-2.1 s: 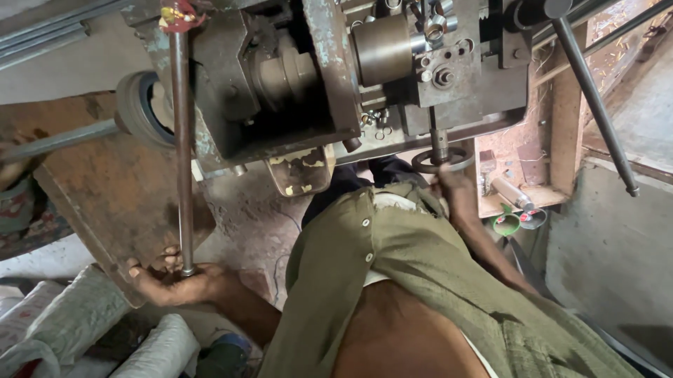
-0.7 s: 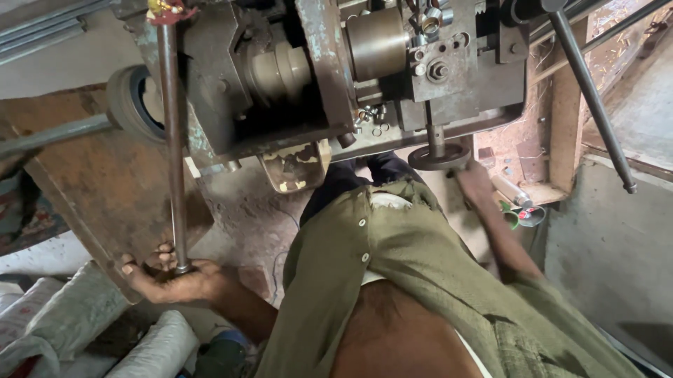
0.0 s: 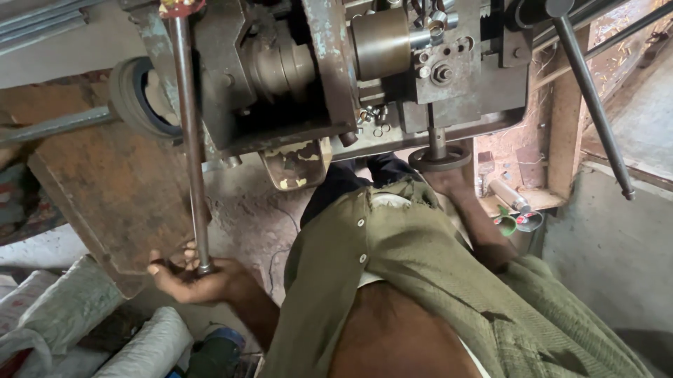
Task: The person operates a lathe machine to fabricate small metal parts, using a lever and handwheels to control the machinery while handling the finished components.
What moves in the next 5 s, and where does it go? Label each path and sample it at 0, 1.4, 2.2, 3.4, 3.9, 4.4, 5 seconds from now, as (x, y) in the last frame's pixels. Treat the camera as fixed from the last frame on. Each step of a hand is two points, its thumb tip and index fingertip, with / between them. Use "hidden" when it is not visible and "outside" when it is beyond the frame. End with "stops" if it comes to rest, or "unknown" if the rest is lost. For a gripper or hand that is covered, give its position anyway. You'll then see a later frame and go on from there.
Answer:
long steel lever with red cloth: (191, 142) (176, 143) (175, 140) (201, 145) (200, 146) (183, 143) (177, 143)
left hand: (184, 253)/(160, 269) (157, 260)/(129, 264) (150, 286)/(129, 257) (191, 254)/(157, 259) (200, 258)/(169, 274) (167, 258)/(129, 275) (175, 255)/(136, 271)
right hand: (412, 164)/(410, 157) (473, 150)/(450, 154) (494, 147)/(461, 156) (455, 165)/(466, 159) (446, 163)/(451, 155) (415, 174)/(415, 162) (440, 163)/(432, 178)

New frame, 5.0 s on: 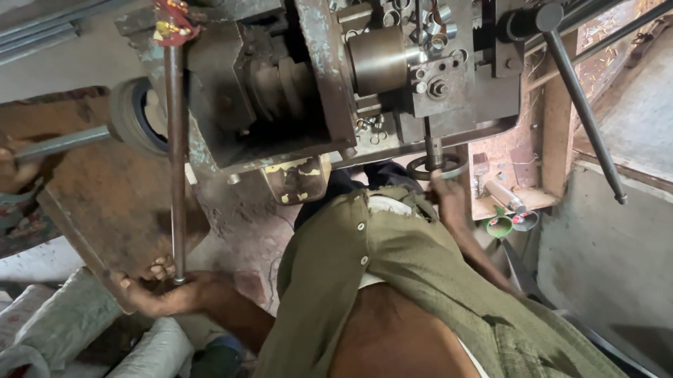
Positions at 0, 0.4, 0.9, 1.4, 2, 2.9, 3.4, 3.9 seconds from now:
left hand: (176, 269)/(136, 286) (156, 279)/(129, 282) (159, 289)/(133, 281) (138, 302)/(126, 271) (132, 290)/(121, 269) (132, 283)/(120, 269) (129, 285)/(116, 269) (123, 277)/(114, 261)
right hand: (437, 172)/(429, 186) (474, 164)/(451, 168) (488, 159)/(460, 184) (487, 160)/(463, 186) (403, 178)/(410, 163) (428, 187)/(423, 188) (414, 179)/(413, 166) (445, 176)/(441, 159)

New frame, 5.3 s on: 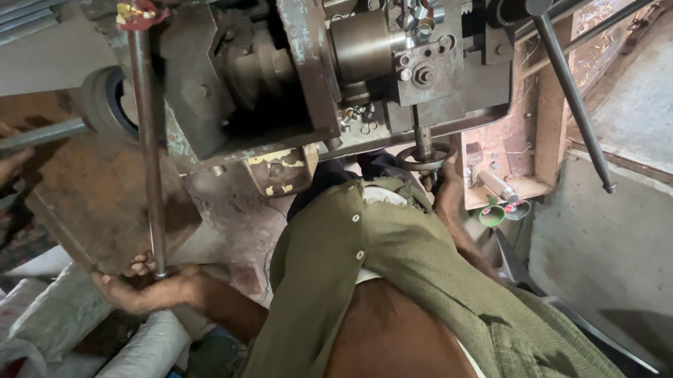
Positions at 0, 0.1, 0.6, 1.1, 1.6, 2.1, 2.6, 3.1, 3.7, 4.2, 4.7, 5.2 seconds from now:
long steel lever with red cloth: (149, 149) (148, 150) (148, 153) (148, 155) (147, 158) (148, 149) (153, 154) (203, 110) (182, 142) (214, 117) (218, 144) (208, 141)
lathe handwheel: (426, 156) (426, 155) (431, 154) (432, 153) (430, 154) (430, 154) (426, 147) (441, 172) (420, 133) (436, 145) (425, 126) (412, 158)
left hand: (106, 287)/(89, 268) (111, 284)/(95, 271) (119, 284)/(104, 270) (123, 282)/(107, 270) (122, 284)/(105, 272) (118, 279)/(103, 267) (121, 286)/(109, 273) (131, 229)/(133, 218) (246, 230)/(225, 224) (271, 204)/(238, 187) (281, 202)/(256, 201) (275, 217)/(260, 200)
right hand: (453, 158)/(429, 159) (457, 155)/(434, 155) (465, 149)/(444, 149) (469, 145)/(451, 149) (467, 141)/(450, 151) (466, 139)/(451, 151) (433, 143)/(426, 155) (440, 161)/(440, 156) (434, 128)/(437, 120) (431, 133)/(433, 119) (431, 134)/(443, 140) (466, 98)/(475, 79)

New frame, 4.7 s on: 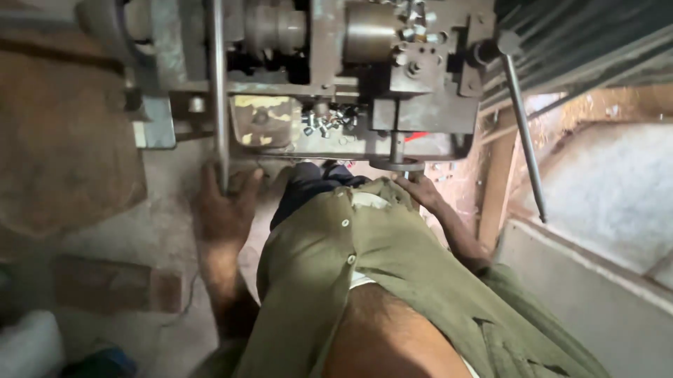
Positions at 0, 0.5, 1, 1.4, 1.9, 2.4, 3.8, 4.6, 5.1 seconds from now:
long steel lever with red cloth: (220, 92) (213, 85) (214, 80) (213, 78) (213, 80) (218, 83) (215, 88) (229, 105) (225, 111)
lathe handwheel: (396, 165) (380, 176) stops
bunch of small metal rings: (419, 27) (419, 27) (419, 27) (413, 42) (401, 34) (397, 36) hidden hidden hidden
left hand: (258, 170)/(232, 163) (248, 182)/(236, 164) (253, 186)/(247, 178) (251, 185)/(247, 180) (252, 186)/(248, 180) (255, 186)/(245, 170) (251, 185)/(242, 168) (251, 183)/(248, 182) (249, 176)/(244, 182)
right hand: (396, 178)/(404, 188) (437, 149)/(446, 138) (425, 90)/(435, 30) (421, 65)/(417, 26) (413, 56)/(413, 24) (403, 58)/(403, 37) (395, 46)/(390, 25) (429, 29)/(420, 15) (433, 120)/(436, 118)

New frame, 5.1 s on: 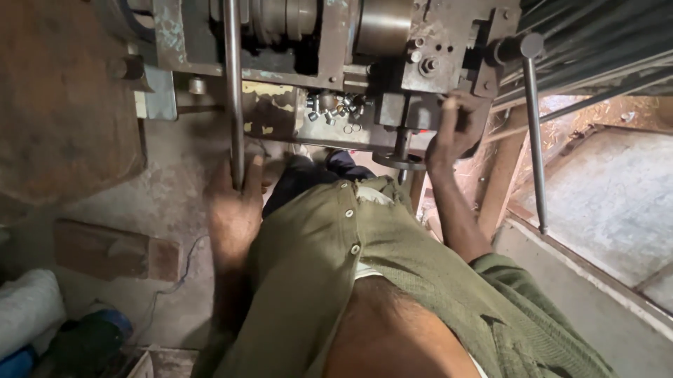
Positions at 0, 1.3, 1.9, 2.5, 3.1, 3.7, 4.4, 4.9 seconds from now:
long steel lever with red cloth: (234, 89) (168, 144) (155, 133) (183, 96) (198, 61) (219, 49) (246, 17) (267, 30)
left hand: (259, 158)/(254, 165) (181, 178)/(194, 131) (175, 173)/(184, 129) (206, 172)/(174, 127) (218, 162)/(191, 122) (235, 158)/(211, 119) (269, 153)/(270, 110) (293, 154)/(305, 143)
right hand: (450, 104)/(453, 102) (335, 244)/(342, 238) (313, 218)/(313, 205) (338, 80)/(346, 50) (344, 44)/(349, 39) (354, 43)/(361, 42) (347, 169)/(347, 139) (311, 161)/(311, 133)

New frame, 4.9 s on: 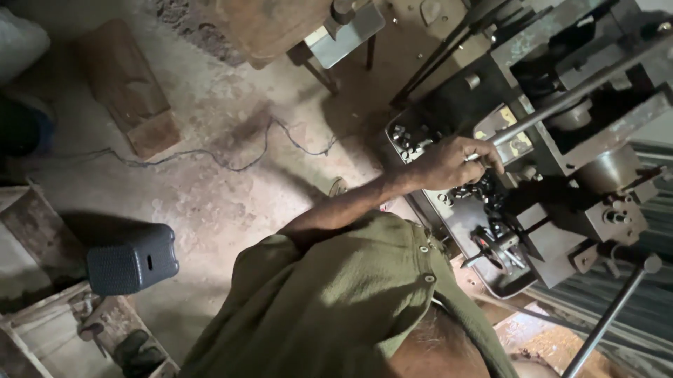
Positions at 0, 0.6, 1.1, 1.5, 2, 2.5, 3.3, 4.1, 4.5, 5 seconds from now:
long steel lever with red cloth: (568, 97) (540, 101) (541, 152) (580, 139) (587, 98) (563, 79) (539, 90) (514, 116) (509, 116) (528, 113)
steel feed lever with round hub: (608, 320) (608, 320) (608, 320) (608, 320) (609, 315) (620, 312) (623, 284) (636, 272) (630, 273) (622, 288)
left hand: (476, 172)/(496, 172) (481, 170)/(503, 167) (499, 199)/(511, 196) (493, 214)/(507, 212) (501, 177)/(492, 143) (482, 148)/(469, 145) (486, 172)/(467, 157) (490, 169)/(479, 153) (483, 173)/(474, 155) (490, 177)/(481, 164)
right hand: (415, 185)/(429, 167) (421, 208)/(430, 199) (416, 296)/(417, 295) (572, 314)/(592, 319) (592, 256)/(588, 276) (605, 258)/(599, 278) (582, 267)/(580, 281) (596, 254)/(594, 270) (594, 256)/(590, 270) (588, 267)/(584, 285)

